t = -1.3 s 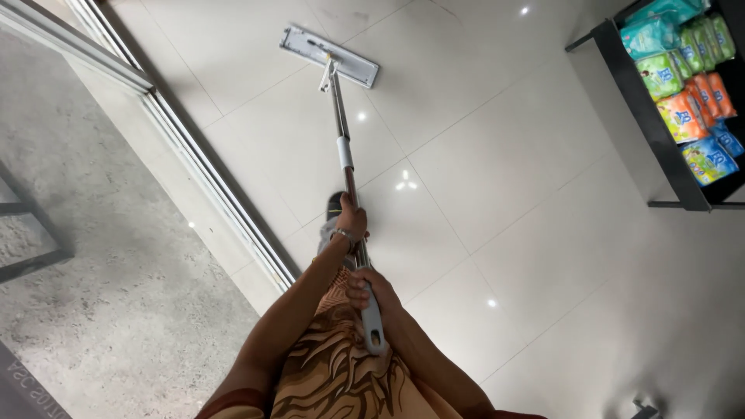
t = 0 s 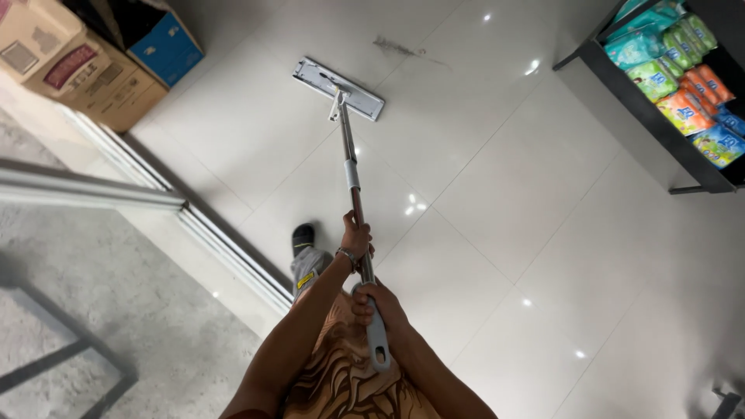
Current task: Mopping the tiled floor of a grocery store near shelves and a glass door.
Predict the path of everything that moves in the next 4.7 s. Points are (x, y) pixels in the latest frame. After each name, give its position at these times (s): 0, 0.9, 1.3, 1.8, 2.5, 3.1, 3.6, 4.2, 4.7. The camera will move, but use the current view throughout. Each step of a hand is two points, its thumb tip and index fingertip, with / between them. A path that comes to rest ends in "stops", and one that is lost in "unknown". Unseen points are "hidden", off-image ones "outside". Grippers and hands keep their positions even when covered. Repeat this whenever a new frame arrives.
flat mop with metal handle: (352, 173) (301, 21) (297, 12) outside outside outside outside outside outside
left hand: (367, 226)/(353, 212) (305, 84)/(300, 76) (303, 83)/(299, 75) outside outside outside outside outside outside
right hand: (361, 286)/(359, 279) (263, 102)/(273, 103) (255, 89)/(264, 90) outside outside outside outside outside outside

